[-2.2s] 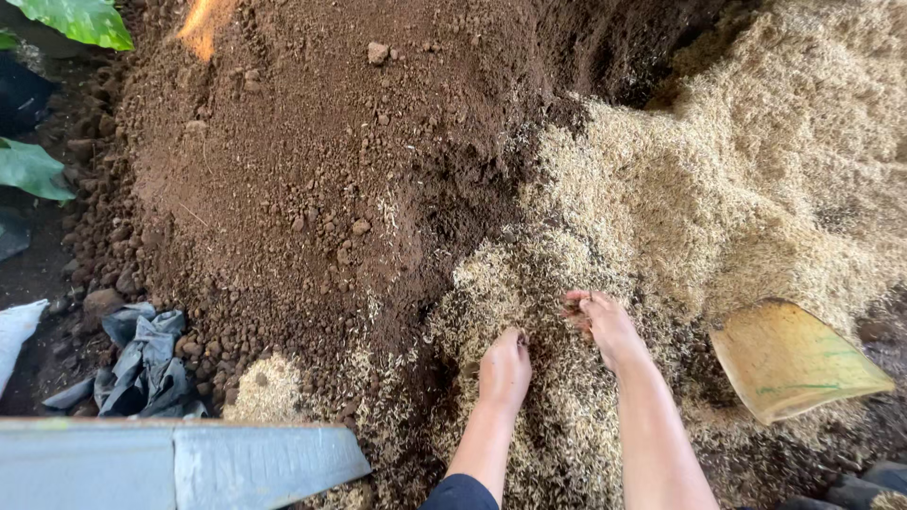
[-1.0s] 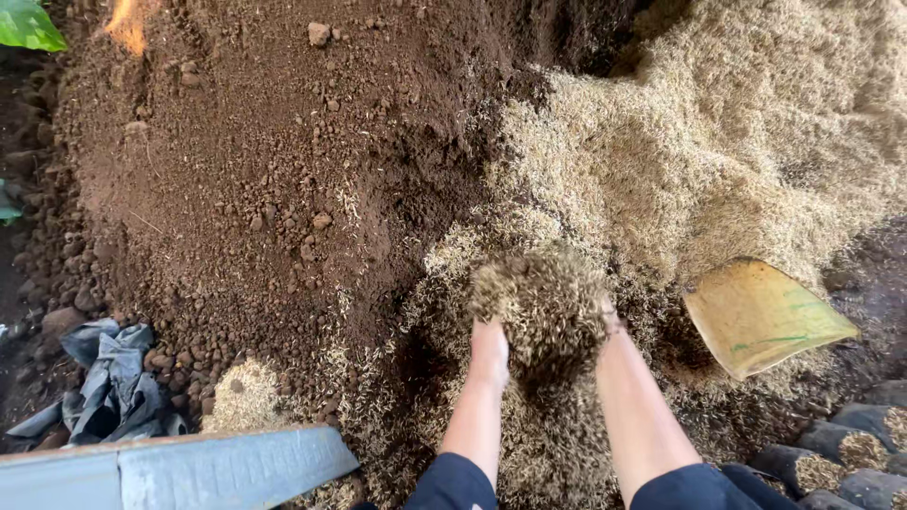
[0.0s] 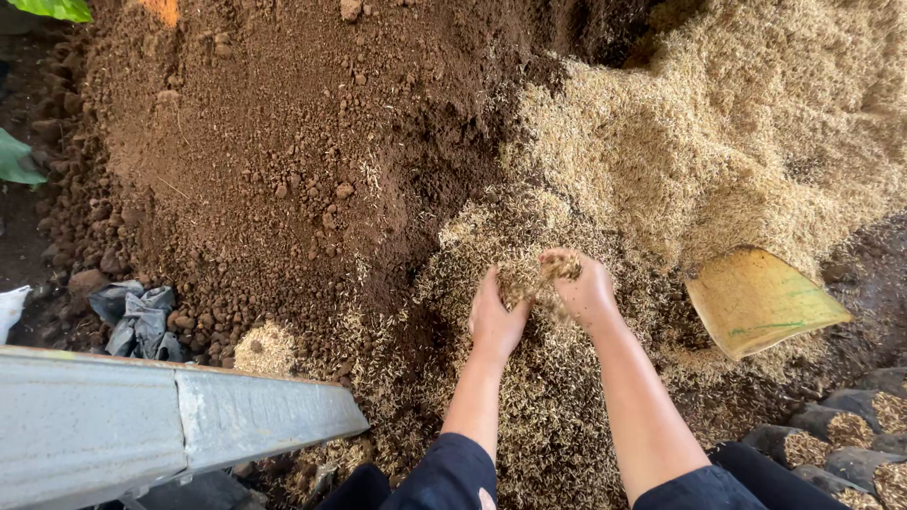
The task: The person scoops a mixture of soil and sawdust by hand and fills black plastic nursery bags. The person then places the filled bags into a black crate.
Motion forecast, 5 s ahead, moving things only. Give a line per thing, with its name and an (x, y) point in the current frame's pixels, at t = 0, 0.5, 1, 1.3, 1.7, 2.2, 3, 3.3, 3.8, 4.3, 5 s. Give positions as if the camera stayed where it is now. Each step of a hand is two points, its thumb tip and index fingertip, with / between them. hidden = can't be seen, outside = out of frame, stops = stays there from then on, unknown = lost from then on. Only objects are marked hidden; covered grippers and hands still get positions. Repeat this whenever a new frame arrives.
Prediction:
left hand: (530, 300)/(491, 266) (506, 323)/(470, 336) (513, 288)/(496, 296) (486, 341)/(443, 344) (505, 334)/(472, 351) (497, 291)/(495, 300) (493, 363)/(479, 381) (486, 305)/(472, 318) (543, 263)/(511, 238) (528, 274)/(505, 251) (524, 283)/(521, 264)
right hand: (553, 282)/(546, 255) (585, 310)/(603, 327) (616, 261)/(615, 274) (636, 322)/(668, 333) (588, 314)/(605, 336) (623, 258)/(623, 271) (589, 336)/(595, 359) (606, 262)/(601, 286) (614, 215)/(614, 227) (603, 202)/(640, 187) (599, 248)/(614, 247)

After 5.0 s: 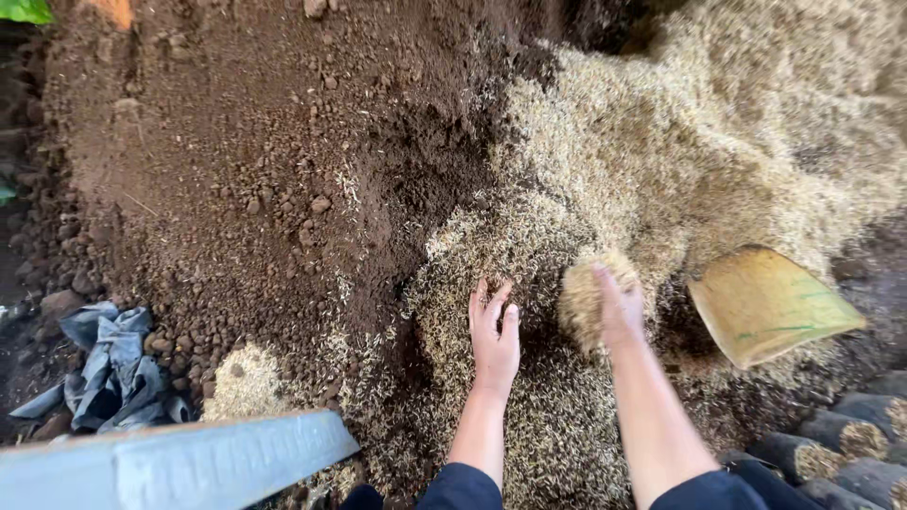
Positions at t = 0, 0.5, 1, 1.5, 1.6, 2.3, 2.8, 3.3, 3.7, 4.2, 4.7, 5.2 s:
left hand: (513, 307)/(510, 285) (458, 354)/(422, 361) (497, 335)/(464, 357) (475, 363)/(443, 372) (473, 401)/(437, 423) (502, 342)/(469, 339) (521, 434)/(508, 469) (480, 336)/(461, 339) (478, 369)/(445, 382) (494, 364)/(491, 364) (465, 345)/(423, 349) (475, 339)/(452, 353)
right hand: (595, 267)/(612, 262) (618, 321)/(628, 309) (577, 322)/(585, 336) (603, 335)/(618, 340) (598, 372)/(622, 383) (588, 329)/(601, 324) (554, 438)/(595, 449) (602, 323)/(598, 325) (601, 352)/(619, 361) (615, 338)/(609, 348) (644, 293)/(656, 301) (609, 295)/(609, 306)

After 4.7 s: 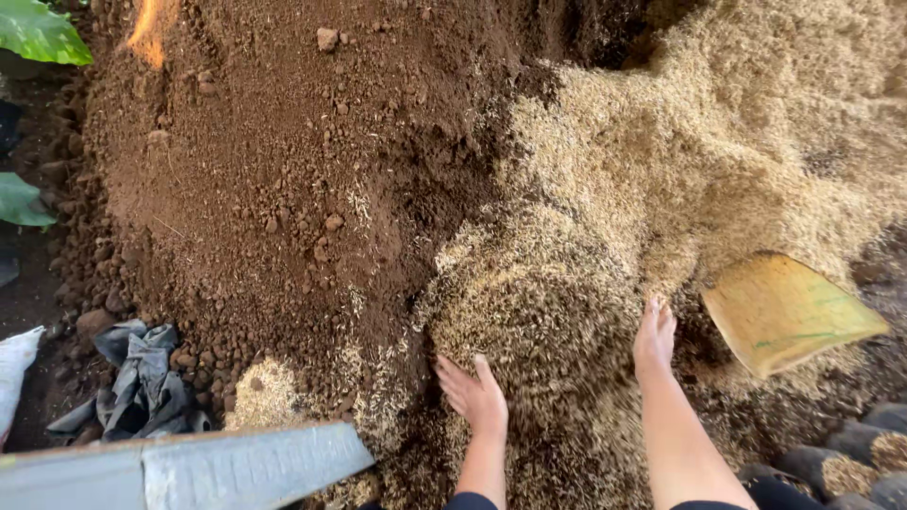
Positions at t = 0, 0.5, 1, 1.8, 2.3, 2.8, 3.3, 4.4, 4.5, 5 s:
left hand: (476, 349)/(436, 354) (487, 344)/(465, 360) (494, 340)/(499, 342) (486, 314)/(446, 320) (481, 301)/(479, 319) (482, 275)/(485, 281) (490, 299)/(447, 311) (453, 286)/(426, 283) (449, 291)/(423, 291) (477, 301)/(448, 312)
right hand: (652, 295)/(666, 304) (618, 299)/(620, 311) (622, 298)/(610, 300) (603, 266)/(629, 280) (594, 261)/(595, 269) (598, 224)/(599, 235) (581, 244)/(601, 257) (475, 276)/(485, 250) (489, 299)/(493, 285) (563, 265)/(576, 275)

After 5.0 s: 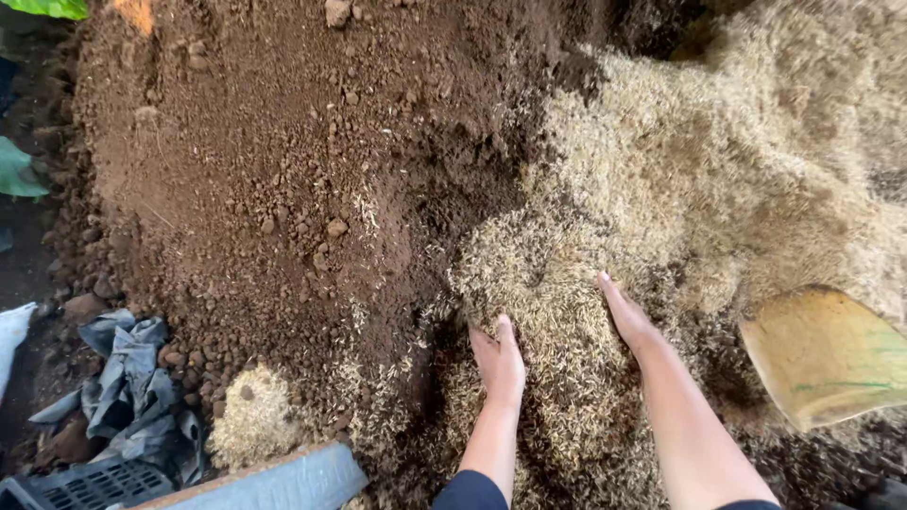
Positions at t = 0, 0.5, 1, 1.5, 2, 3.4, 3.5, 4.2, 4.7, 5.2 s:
left hand: (502, 317)/(468, 322) (476, 308)/(494, 313) (508, 314)/(474, 330) (493, 297)/(495, 297) (493, 330)/(447, 340) (546, 363)/(533, 325) (535, 385)/(503, 346) (500, 434)/(517, 394) (529, 464)/(497, 415) (432, 392)/(463, 379)
right hand: (605, 283)/(615, 291) (652, 246)/(635, 261) (599, 273)/(603, 287) (621, 258)/(621, 266) (620, 268)/(650, 273) (597, 323)/(589, 315) (637, 354)/(627, 337) (560, 365)/(572, 320) (533, 425)/(543, 382) (467, 387)/(473, 354)

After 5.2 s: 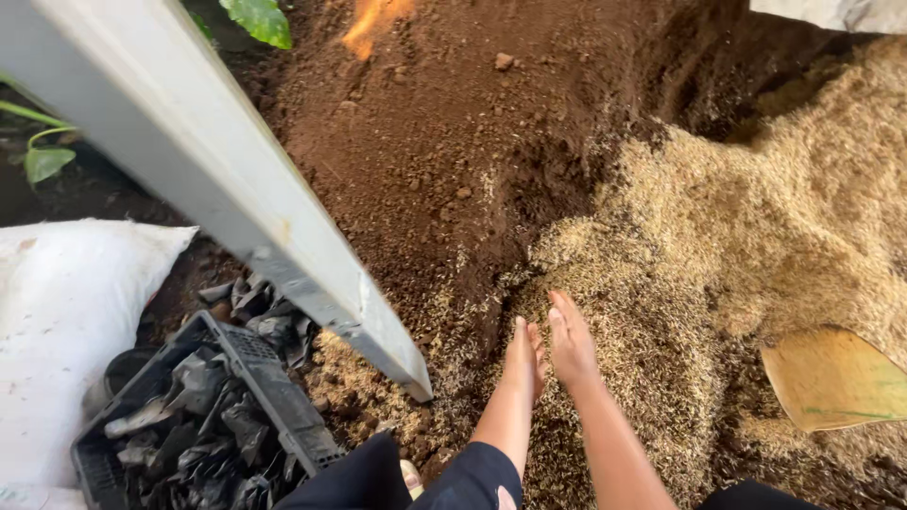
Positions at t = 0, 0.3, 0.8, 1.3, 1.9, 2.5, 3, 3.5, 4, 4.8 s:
black plastic nursery bag: hidden hidden hidden (264, 406) (265, 382) (502, 351) (567, 340) (572, 306) (586, 324) (599, 318)
left hand: (520, 314)/(538, 320) (503, 298)/(525, 305) (423, 398)/(420, 392) (256, 399)/(242, 405) (250, 381)/(242, 382) (471, 353)/(466, 350) (539, 327)/(540, 321) (554, 301)/(557, 300) (558, 321)/(561, 316) (570, 316)/(572, 315)
right hand: (550, 312)/(553, 295) (548, 304)/(549, 289) (407, 371)/(406, 369) (265, 409)/(251, 397) (280, 383)/(268, 371) (525, 341)/(527, 339) (577, 329)/(575, 324) (594, 318)/(588, 317) (616, 322)/(609, 309) (607, 305)/(603, 306)

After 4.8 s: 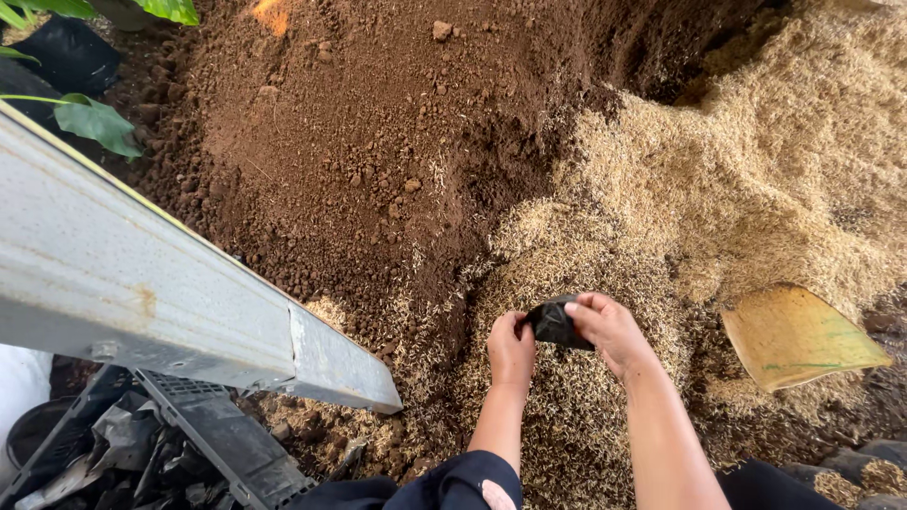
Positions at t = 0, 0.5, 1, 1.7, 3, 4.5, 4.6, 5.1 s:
left hand: (527, 323)/(529, 321) (536, 316)/(533, 316) (545, 322)/(546, 316) (524, 306)/(528, 315) (541, 316)/(545, 301) (539, 320)/(536, 317) (542, 321)/(537, 317) (535, 327)/(533, 324)
right hand: (564, 309)/(561, 309) (571, 311)/(567, 307) (593, 302)/(580, 304) (550, 344)/(546, 341) (568, 284)/(544, 302) (567, 323)/(568, 282) (573, 324)/(568, 283) (590, 322)/(594, 306)

